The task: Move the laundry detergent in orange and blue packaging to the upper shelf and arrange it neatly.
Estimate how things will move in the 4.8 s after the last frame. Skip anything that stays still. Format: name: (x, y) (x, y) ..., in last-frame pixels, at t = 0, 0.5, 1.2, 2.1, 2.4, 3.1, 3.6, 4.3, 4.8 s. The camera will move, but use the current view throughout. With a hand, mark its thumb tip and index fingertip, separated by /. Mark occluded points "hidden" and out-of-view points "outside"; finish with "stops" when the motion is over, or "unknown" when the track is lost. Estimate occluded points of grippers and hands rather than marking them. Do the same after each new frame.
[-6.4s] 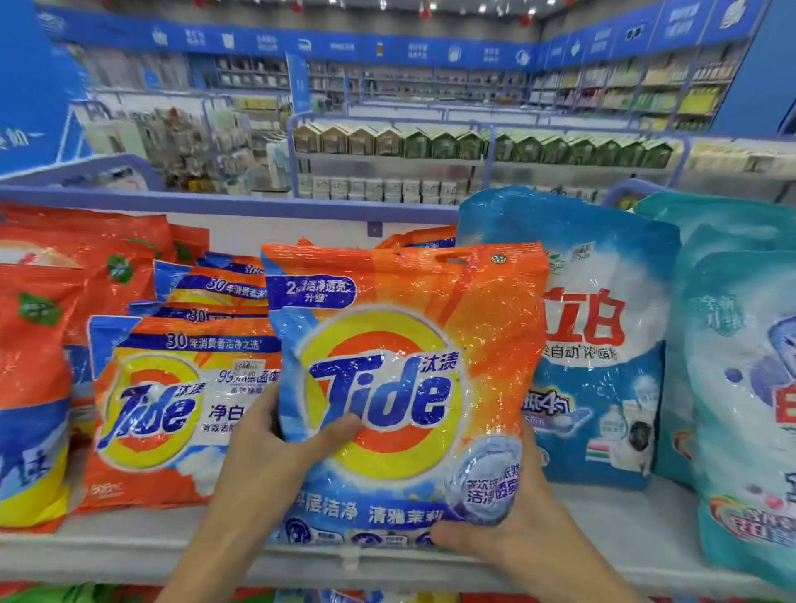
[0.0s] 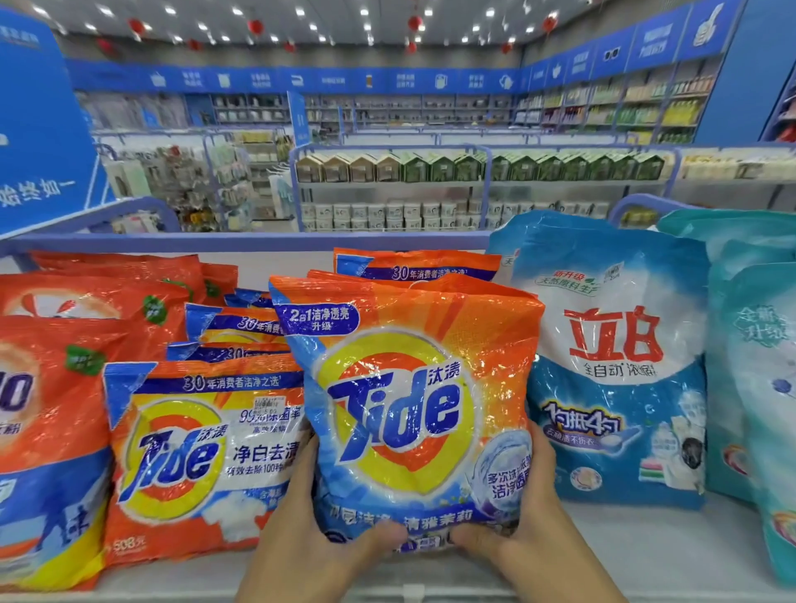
left hand: (412, 569)/(339, 423) (401, 514)/(329, 427) outside outside outside outside outside outside (78, 590)/(87, 590)
right hand: (440, 575)/(512, 411) (440, 529)/(511, 420) outside outside outside outside outside outside (256, 497)/(261, 499)

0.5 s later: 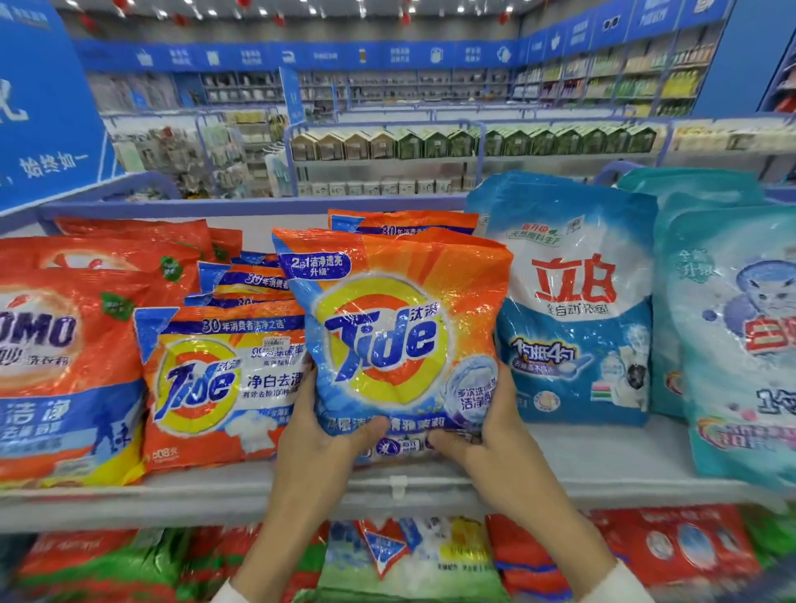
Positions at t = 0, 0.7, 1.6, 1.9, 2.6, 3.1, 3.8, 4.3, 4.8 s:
small orange Tide detergent bag: (388, 541) (388, 541) (388, 541) (388, 541) (409, 539) outside outside (202, 492) (204, 399)
left hand: (390, 424)/(328, 360) outside/(325, 577) outside outside/(334, 589) (406, 538)/(396, 540) outside outside (140, 456)/(146, 458) (169, 375)/(174, 353)
right hand: (422, 435)/(484, 352) outside/(552, 534) outside outside (444, 575)/(443, 571) outside outside (272, 388)/(275, 394) (259, 342)/(258, 347)

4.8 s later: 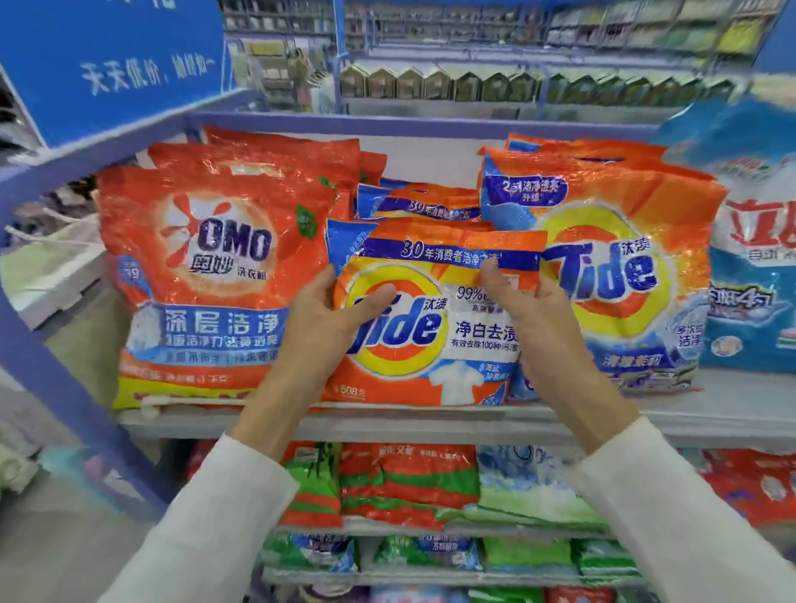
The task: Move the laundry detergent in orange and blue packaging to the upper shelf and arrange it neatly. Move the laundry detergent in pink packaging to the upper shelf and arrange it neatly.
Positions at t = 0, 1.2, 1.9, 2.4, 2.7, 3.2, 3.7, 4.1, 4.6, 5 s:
small orange Tide detergent bag: (429, 317) (430, 330) (424, 330) (417, 333) (409, 318) stops
left hand: (395, 291)/(379, 272) (389, 363)/(361, 344) (389, 378)/(361, 297) (445, 413)/(394, 344) (556, 535)/(527, 473) outside outside outside outside outside
right hand: (480, 264)/(479, 269) (446, 381)/(478, 334) (467, 360)/(506, 298) (533, 417)/(525, 354) (739, 553)/(726, 491) outside outside outside outside outside

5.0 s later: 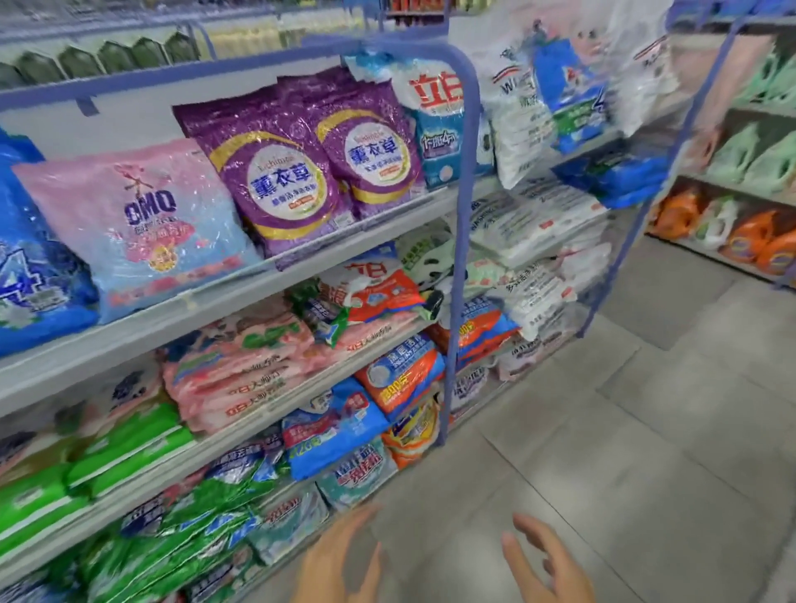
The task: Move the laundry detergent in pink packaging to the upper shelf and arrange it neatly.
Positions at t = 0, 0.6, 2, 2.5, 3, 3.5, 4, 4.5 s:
red, white and blue Liby detergent bag: (371, 285) (371, 285) (411, 293) (460, 285) (310, 331) outside outside hidden
left hand: (391, 558)/(390, 516) (427, 391)/(419, 372) (397, 303)/(398, 301) (448, 291)/(427, 310) (247, 365)/(235, 368) unknown
right hand: (494, 542)/(503, 525) (496, 408)/(496, 397) (404, 279)/(400, 276) (467, 273)/(439, 287) (318, 315)/(298, 310) outside outside outside

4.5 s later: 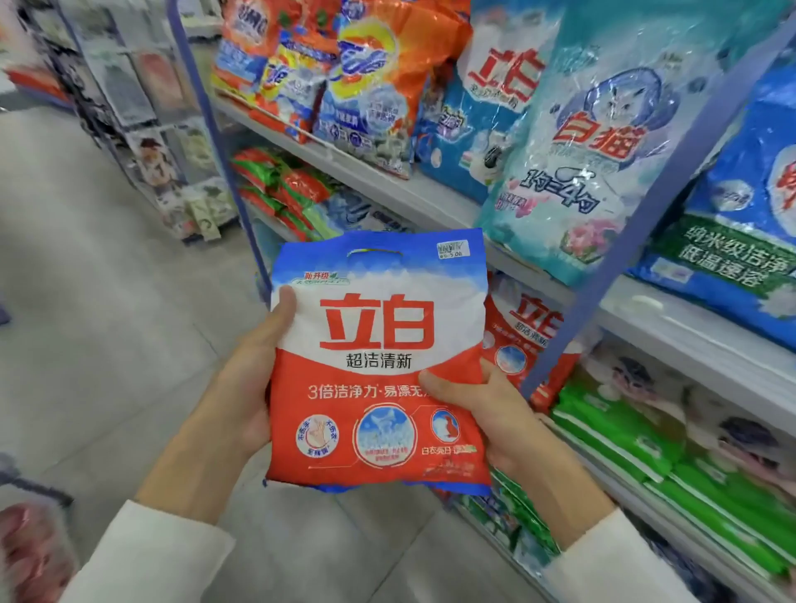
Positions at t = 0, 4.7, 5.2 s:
red, white and blue Liby detergent bag: (379, 363) (524, 319) (523, 321)
left hand: (309, 293)/(345, 312) (493, 328)/(495, 301) (482, 333)/(490, 312)

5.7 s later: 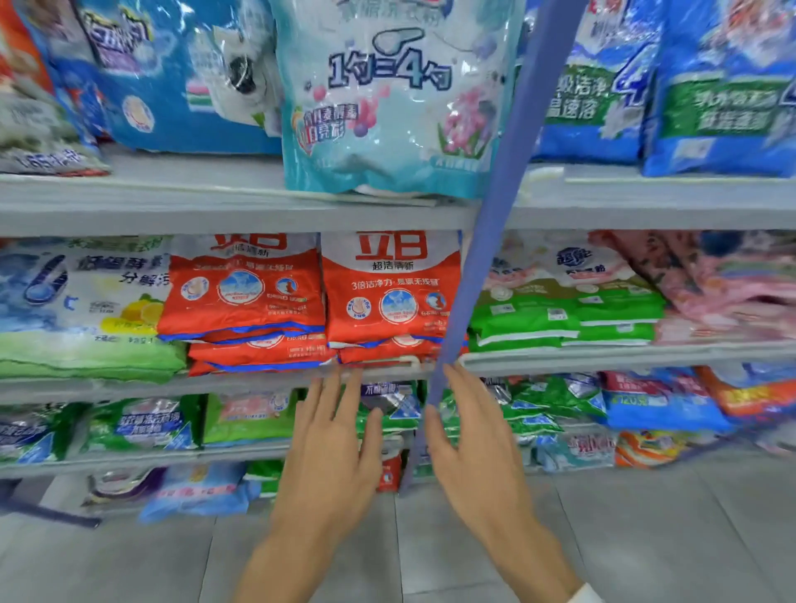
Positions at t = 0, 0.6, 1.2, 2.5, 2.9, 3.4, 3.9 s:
left hand: (379, 415)/(358, 368) (780, 536)/(692, 422) outside outside outside outside outside
right hand: (431, 404)/(444, 358) outside outside outside outside outside outside

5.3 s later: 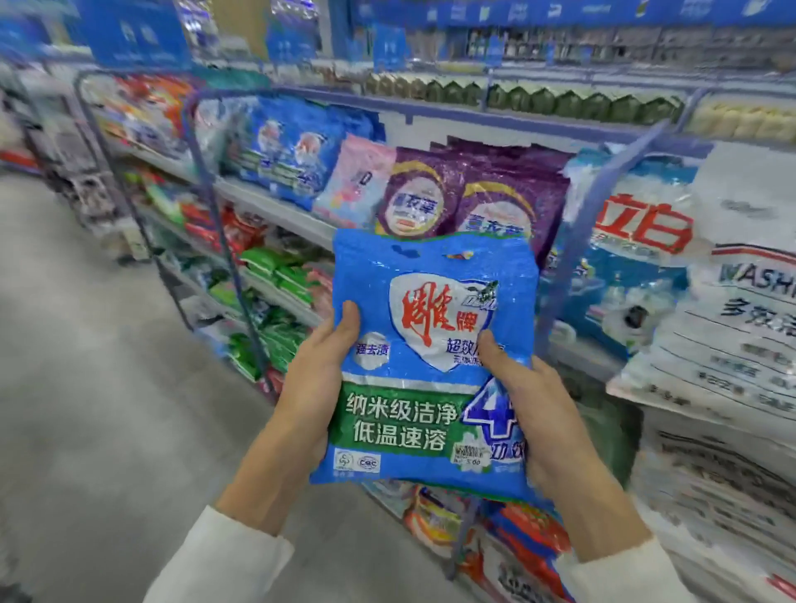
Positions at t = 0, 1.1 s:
blue Diao detergent bag with green band: (433, 361) (189, 195)
left hand: (347, 299)/(370, 307) (146, 158)/(167, 172)
right hand: (465, 334)/(451, 337) (202, 173)/(208, 187)

